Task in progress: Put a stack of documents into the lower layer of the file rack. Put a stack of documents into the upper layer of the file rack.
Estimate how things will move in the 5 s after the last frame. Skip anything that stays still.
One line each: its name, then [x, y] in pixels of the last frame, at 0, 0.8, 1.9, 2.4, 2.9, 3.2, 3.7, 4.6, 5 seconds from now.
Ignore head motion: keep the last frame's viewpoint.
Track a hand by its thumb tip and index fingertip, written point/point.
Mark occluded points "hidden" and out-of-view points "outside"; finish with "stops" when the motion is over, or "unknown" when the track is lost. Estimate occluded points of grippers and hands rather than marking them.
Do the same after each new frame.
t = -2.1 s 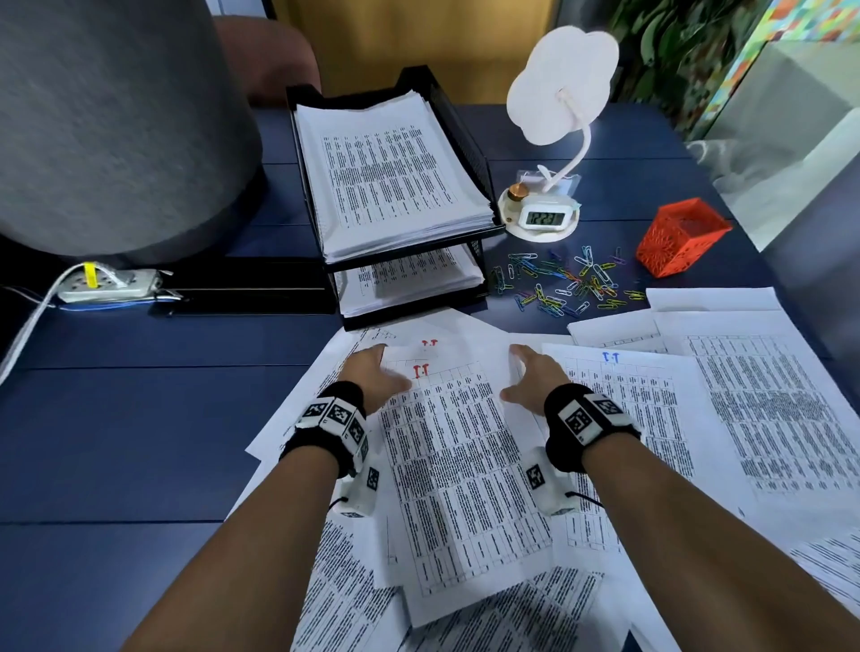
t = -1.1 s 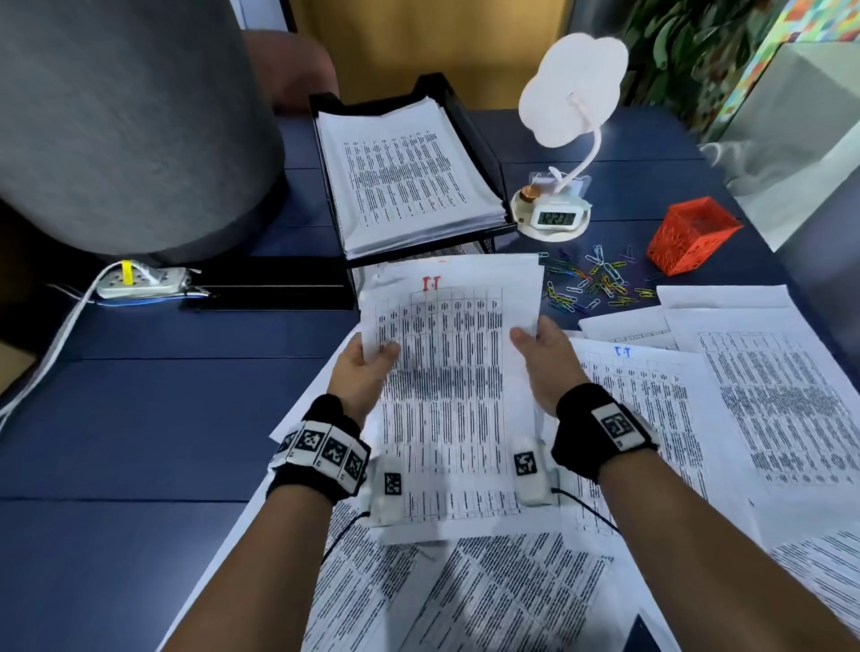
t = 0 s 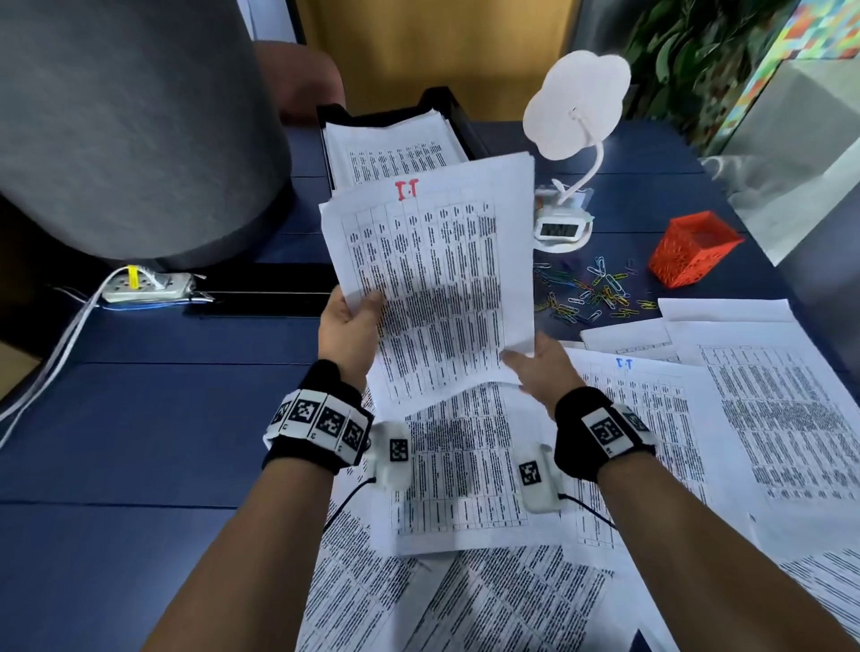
paper stack marked IT in red: [433, 285] [435, 352] [420, 284] stops
paper stack marked IT in blue: [464, 464] [464, 464] [464, 464] [464, 464] [464, 464] [464, 459] [464, 458] [460, 430] [439, 315]
left hand: [379, 289]/[376, 286] [384, 361]/[371, 360] [406, 415]/[376, 352] [418, 405]/[395, 336] [427, 390]/[405, 334] [436, 382]/[411, 336] [429, 385]/[409, 338] [396, 362]/[385, 368] [368, 301]/[367, 304]
right hand: [504, 350]/[506, 337] [513, 392]/[515, 382] [478, 288]/[483, 279] [503, 336]/[498, 334] [498, 362]/[504, 344] [498, 364]/[503, 344] [497, 363]/[503, 342] [509, 348]/[538, 324] [517, 298]/[519, 302]

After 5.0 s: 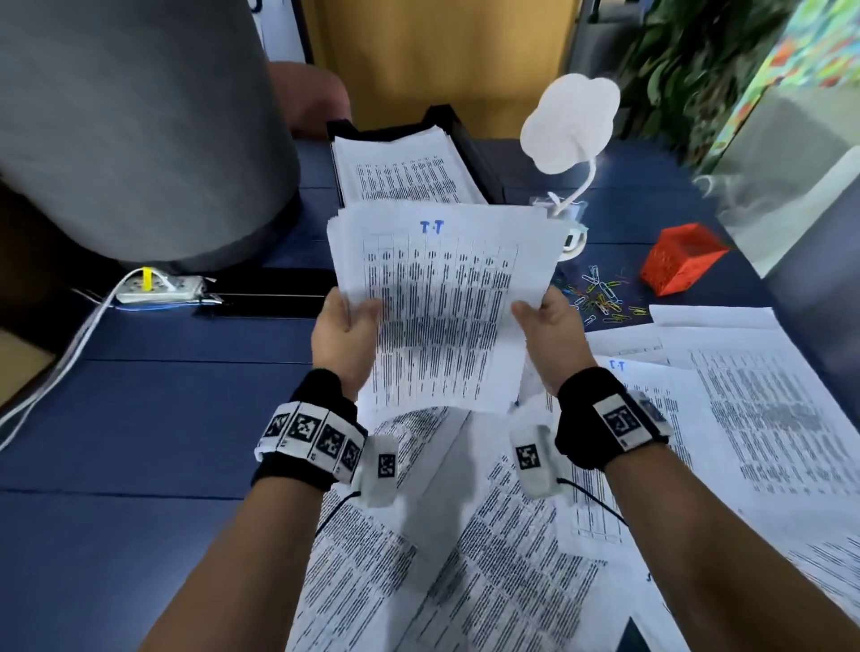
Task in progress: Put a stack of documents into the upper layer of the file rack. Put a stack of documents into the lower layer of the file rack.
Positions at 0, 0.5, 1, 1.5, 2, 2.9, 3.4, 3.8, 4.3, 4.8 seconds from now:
paper stack marked IT in blue: [441, 309] [430, 330] [429, 322] [415, 271] [417, 198] stops
unlabelled printed paper stack: [423, 450] [423, 450] [423, 450] [423, 450] [423, 450] [423, 450] [423, 450] [423, 450] [431, 446] [442, 465]
left hand: [375, 297]/[373, 301] [356, 294]/[353, 293] [367, 336]/[362, 331] [355, 295]/[350, 295] [380, 289]/[361, 254] [372, 249]/[363, 249] [367, 279]/[362, 266] [372, 362]/[330, 356] [402, 395]/[360, 367] [394, 404]/[366, 379]
right hand: [513, 298]/[515, 302] [501, 303]/[502, 284] [495, 349]/[494, 322] [492, 356]/[489, 351] [496, 265]/[486, 259] [486, 227]/[498, 215] [498, 254]/[496, 243] [492, 357]/[503, 344] [489, 380]/[507, 354] [490, 388]/[504, 362]

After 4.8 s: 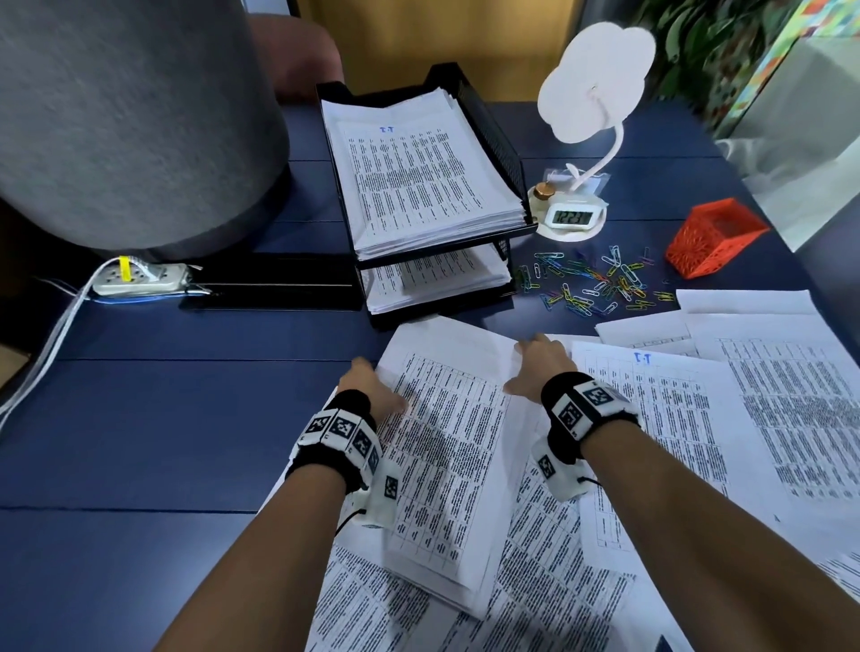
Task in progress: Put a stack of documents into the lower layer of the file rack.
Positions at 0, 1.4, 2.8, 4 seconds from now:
unlabelled printed paper stack: [450, 457] [428, 272] [437, 403] [441, 298]
left hand: [402, 404]/[370, 376] [343, 305]/[339, 308] [382, 399]/[369, 403] [395, 349]/[376, 338]
right hand: [504, 385]/[519, 355] [516, 306]/[515, 295] [526, 422]/[514, 420] [507, 342]/[507, 338]

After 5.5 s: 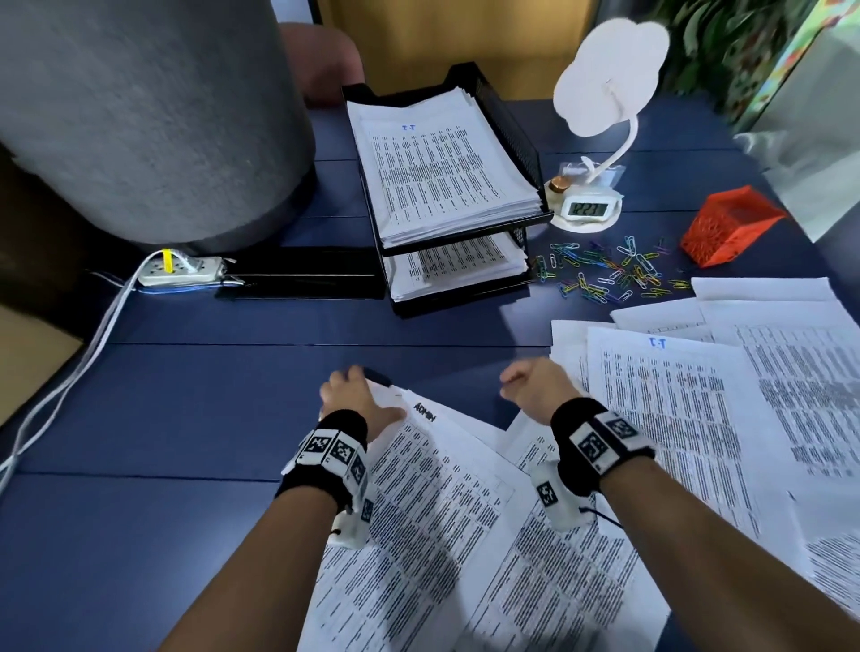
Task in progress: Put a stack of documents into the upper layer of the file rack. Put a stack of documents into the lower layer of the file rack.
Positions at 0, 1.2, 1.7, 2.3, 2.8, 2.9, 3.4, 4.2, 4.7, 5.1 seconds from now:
paper stack marked ADMIN: [410, 524] [394, 434] [382, 238] [401, 263] [408, 259] [399, 245] [437, 182] [436, 165] stops
left hand: [404, 407]/[355, 370] [354, 369]/[329, 346] [305, 281]/[298, 284] [338, 299]/[328, 289] [340, 291]/[350, 291] [336, 279]/[342, 274] [386, 286]/[357, 246] [398, 394]/[360, 335] [396, 394]/[362, 341] [455, 397]/[435, 361]
right hand: [504, 392]/[501, 386] [468, 379]/[481, 372] [465, 274]/[464, 254] [472, 288]/[472, 267] [479, 332]/[472, 320] [475, 342]/[475, 341] [505, 288]/[503, 290] [509, 192]/[516, 195] [521, 213]/[532, 217] [581, 330]/[580, 326]

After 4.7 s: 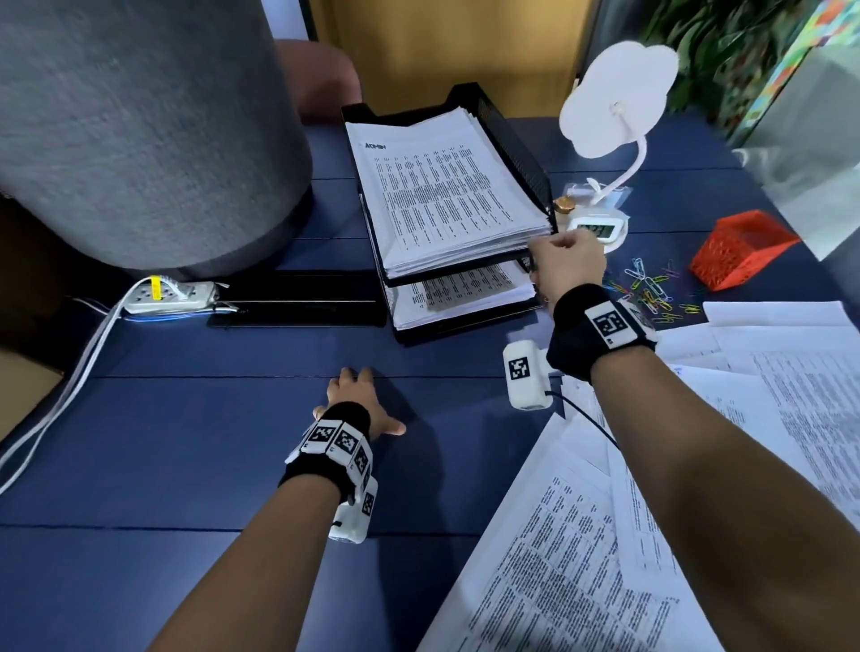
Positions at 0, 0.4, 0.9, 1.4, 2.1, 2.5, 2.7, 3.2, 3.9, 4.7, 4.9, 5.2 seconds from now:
paper stack marked IT in blue: [712, 450] [712, 450] [663, 461] [653, 463] [546, 462] [546, 463] [552, 463] [604, 484] [638, 484] [635, 501] [635, 501] [637, 476]
paper stack with blue IT corner mark: [551, 558] [551, 558] [553, 616] [528, 604] [382, 539] [413, 569] stops
loose printed sheets with blue mark: hidden outside outside outside outside [632, 651] stops
left hand: [401, 429]/[364, 371] [464, 433]/[442, 393] [577, 476]/[560, 431] [637, 529]/[579, 435] [500, 490]/[476, 416] [535, 468]/[472, 424] [546, 468]/[479, 424] [584, 477]/[584, 468] [624, 476]/[582, 421] [639, 448]/[579, 418] [629, 451]/[574, 417] [619, 451]/[555, 415]
right hand: [532, 240]/[544, 245] [596, 362]/[594, 357] [733, 467]/[721, 432] [694, 464]/[755, 443] [653, 472]/[693, 436] [633, 471]/[671, 441] [636, 463]/[670, 433] [671, 446]/[700, 424] [709, 457]/[790, 450] [701, 482]/[723, 458] [700, 483]/[721, 459] [713, 444]/[770, 432]

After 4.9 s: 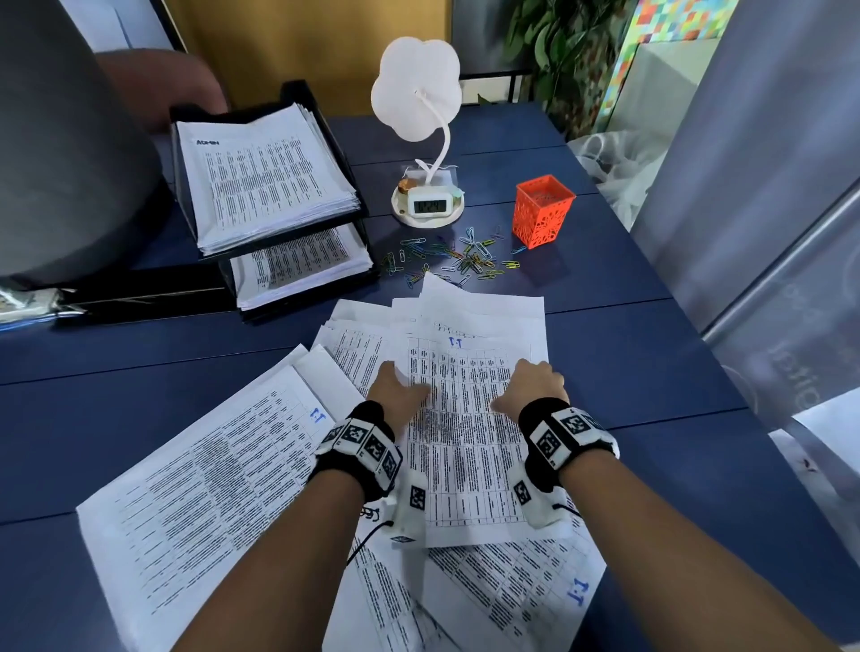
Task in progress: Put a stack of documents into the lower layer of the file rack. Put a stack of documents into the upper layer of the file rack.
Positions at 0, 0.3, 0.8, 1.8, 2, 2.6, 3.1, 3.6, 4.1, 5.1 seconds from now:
paper stack marked IT in blue: [465, 430] [463, 408] [424, 291] [386, 262] [367, 310] [325, 350] [303, 304] [291, 279] [287, 265] [288, 265]
paper stack with blue IT corner mark: [215, 491] [215, 491] [215, 491] [215, 491] [215, 491] [215, 491] [215, 491] [215, 491] [215, 491] [207, 468]
left hand: [429, 380]/[395, 361] [417, 380]/[376, 361] [360, 292]/[356, 289] [335, 290]/[328, 280] [314, 315]/[302, 311] [277, 382]/[264, 378] [271, 378]/[269, 377] [262, 329]/[250, 326] [286, 393]/[267, 336] [269, 420]/[236, 384]
right hand: [498, 401]/[519, 379] [500, 365]/[554, 351] [490, 295]/[490, 279] [464, 336]/[456, 322] [449, 353]/[443, 342] [412, 362]/[410, 365] [381, 323]/[377, 321] [361, 298]/[359, 290] [346, 254]/[343, 245] [345, 372]/[350, 373]

